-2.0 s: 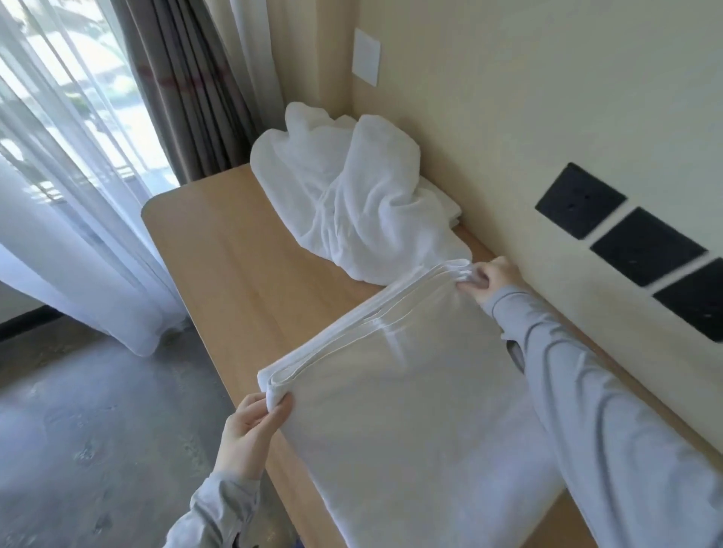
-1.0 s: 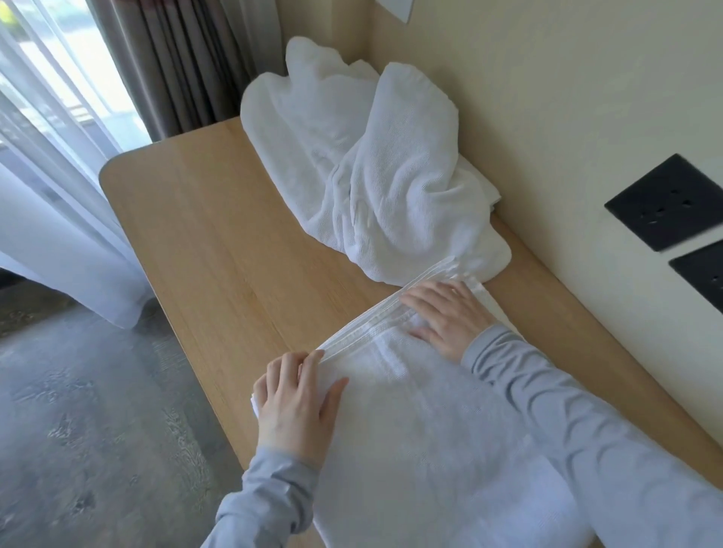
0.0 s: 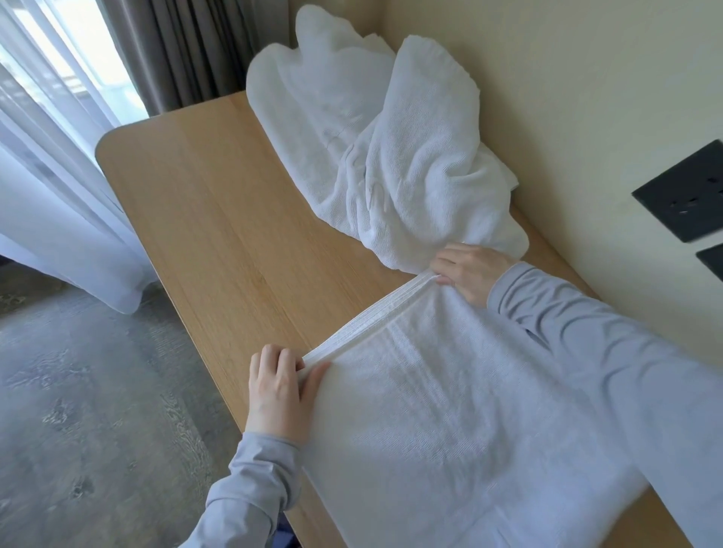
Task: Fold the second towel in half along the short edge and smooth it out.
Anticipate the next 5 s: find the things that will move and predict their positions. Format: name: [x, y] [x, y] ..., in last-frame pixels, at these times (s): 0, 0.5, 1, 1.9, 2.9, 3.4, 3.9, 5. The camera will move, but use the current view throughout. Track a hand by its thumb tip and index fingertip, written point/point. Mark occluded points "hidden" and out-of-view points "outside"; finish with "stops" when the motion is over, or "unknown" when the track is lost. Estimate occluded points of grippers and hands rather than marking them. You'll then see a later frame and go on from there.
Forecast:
white embossed towel: [452, 429] [437, 426] [453, 413] [460, 435] [448, 444] outside outside outside
left hand: [322, 350]/[299, 374] [305, 354]/[290, 378] [395, 398]/[369, 355] [446, 455]/[399, 391] [355, 469]/[311, 475] [500, 462]/[453, 436] outside/[608, 492] outside/[587, 516]
right hand: [437, 274]/[442, 270] [430, 263]/[429, 259] [388, 346]/[374, 317] [537, 379]/[539, 336] [517, 341]/[534, 327] outside outside/[618, 536] outside

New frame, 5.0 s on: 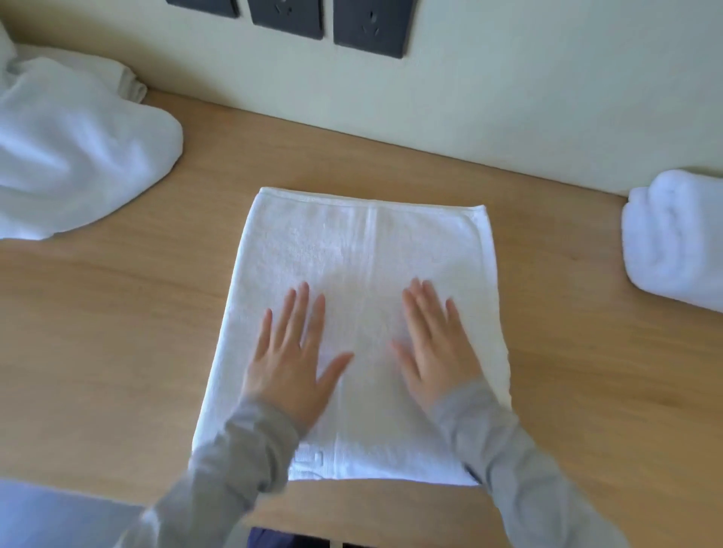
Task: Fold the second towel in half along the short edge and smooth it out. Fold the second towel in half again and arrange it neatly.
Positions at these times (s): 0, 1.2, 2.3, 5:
white embossed towel: [361, 333] [380, 340] [374, 250] outside
left hand: [347, 347]/[314, 291] [194, 388]/[224, 341] [379, 254]/[375, 208] outside/[669, 198]
right hand: [393, 334]/[407, 291] [538, 413]/[539, 362] [390, 247]/[387, 226] outside

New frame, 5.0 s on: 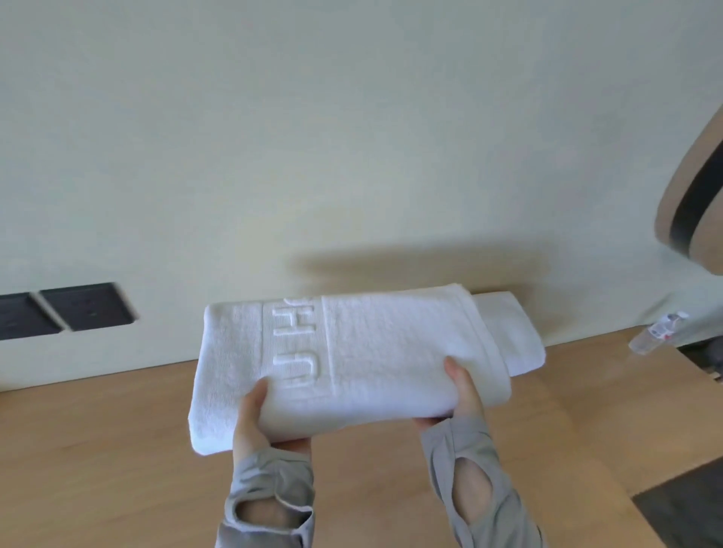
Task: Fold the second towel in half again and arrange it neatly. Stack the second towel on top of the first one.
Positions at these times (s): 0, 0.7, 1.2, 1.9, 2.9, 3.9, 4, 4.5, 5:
white embossed towel: [350, 362] [441, 350] [435, 348] [422, 343] [439, 344] [454, 313] stops
left hand: [269, 374]/[272, 378] [436, 332]/[426, 342] [407, 317]/[400, 343] [392, 290]/[374, 309] [453, 318]/[436, 289] [212, 291]/[170, 248] [79, 319]/[12, 269] unknown
right hand: [439, 354]/[433, 356] [524, 323]/[517, 325] [542, 307]/[527, 324] [513, 281]/[516, 288] [498, 316]/[496, 293] [310, 258]/[308, 222] [217, 272]/[215, 228] unknown

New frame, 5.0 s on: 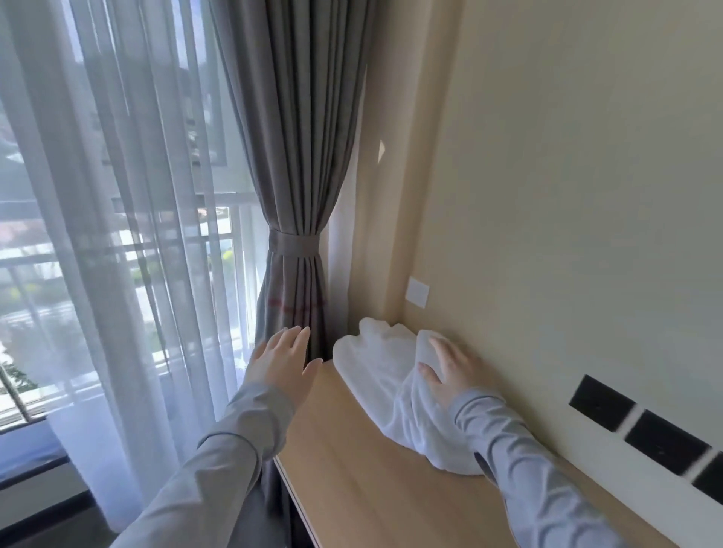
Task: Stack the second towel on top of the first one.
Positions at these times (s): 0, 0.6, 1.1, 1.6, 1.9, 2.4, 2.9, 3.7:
white hotel-logo towel: [401, 395] [401, 395] [401, 395] [414, 402] [410, 396] [413, 385] [415, 379] [414, 376]
left hand: [319, 349]/[306, 315] [370, 303]/[369, 285] [414, 334]/[411, 321] [437, 344]/[439, 343] [435, 338]/[437, 341] [434, 329]/[434, 327] [430, 327]/[429, 323] [430, 327]/[429, 322]
right hand: [421, 357]/[431, 331] [432, 331]/[444, 323] [441, 433]/[440, 447] [435, 433]/[445, 462] [438, 419]/[443, 440] [451, 415]/[458, 426] [445, 398]/[456, 430] [441, 396]/[462, 438]

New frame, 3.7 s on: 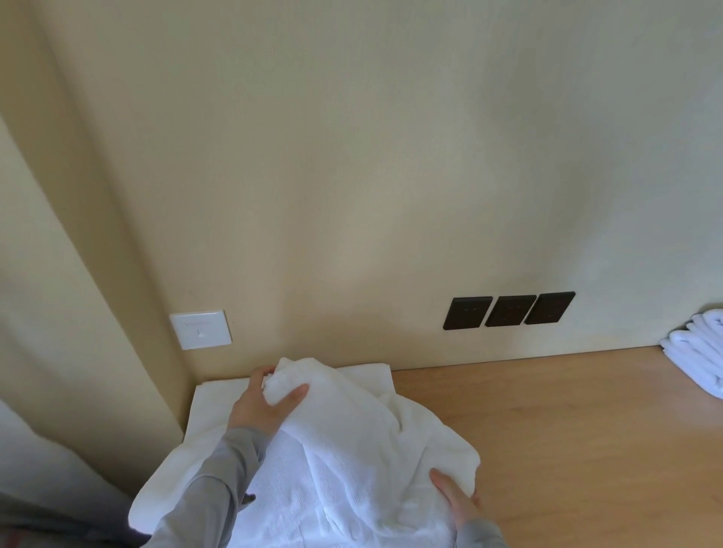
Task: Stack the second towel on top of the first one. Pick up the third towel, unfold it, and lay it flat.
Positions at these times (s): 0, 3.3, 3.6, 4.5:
white hotel-logo towel: [333, 466] [632, 478] [637, 472] [632, 469]
left hand: [306, 385]/[280, 370] [502, 456]/[452, 454] [512, 473]/[446, 464] [514, 491]/[457, 497]
right hand: [424, 475]/[443, 473] outside outside [646, 449]/[639, 442]

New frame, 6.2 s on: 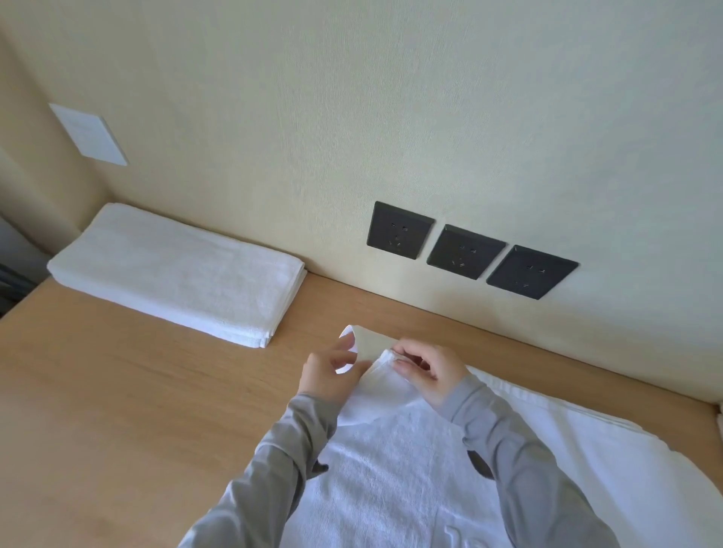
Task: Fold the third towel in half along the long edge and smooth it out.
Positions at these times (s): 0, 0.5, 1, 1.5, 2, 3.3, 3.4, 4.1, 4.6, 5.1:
white hotel-logo towel: [469, 463] [483, 466] [506, 452] [486, 457] [486, 473] [492, 490] [491, 492] [473, 499] [466, 493] [466, 489]
left hand: [371, 364]/[371, 363] [378, 360]/[381, 347] [351, 359]/[331, 361] [375, 332]/[363, 338] [392, 359]/[383, 373] [389, 362]/[396, 364] [388, 360]/[397, 364] [347, 379]/[353, 378] [287, 516]/[281, 481] [289, 529]/[275, 518]
right hand: [392, 358]/[398, 372] [401, 366]/[404, 384] [414, 379]/[421, 391] [415, 349]/[416, 363] [404, 363]/[401, 372] [410, 360]/[417, 361] [411, 362]/[413, 366] [430, 358]/[418, 355] [426, 348]/[416, 347] [436, 345]/[425, 342]

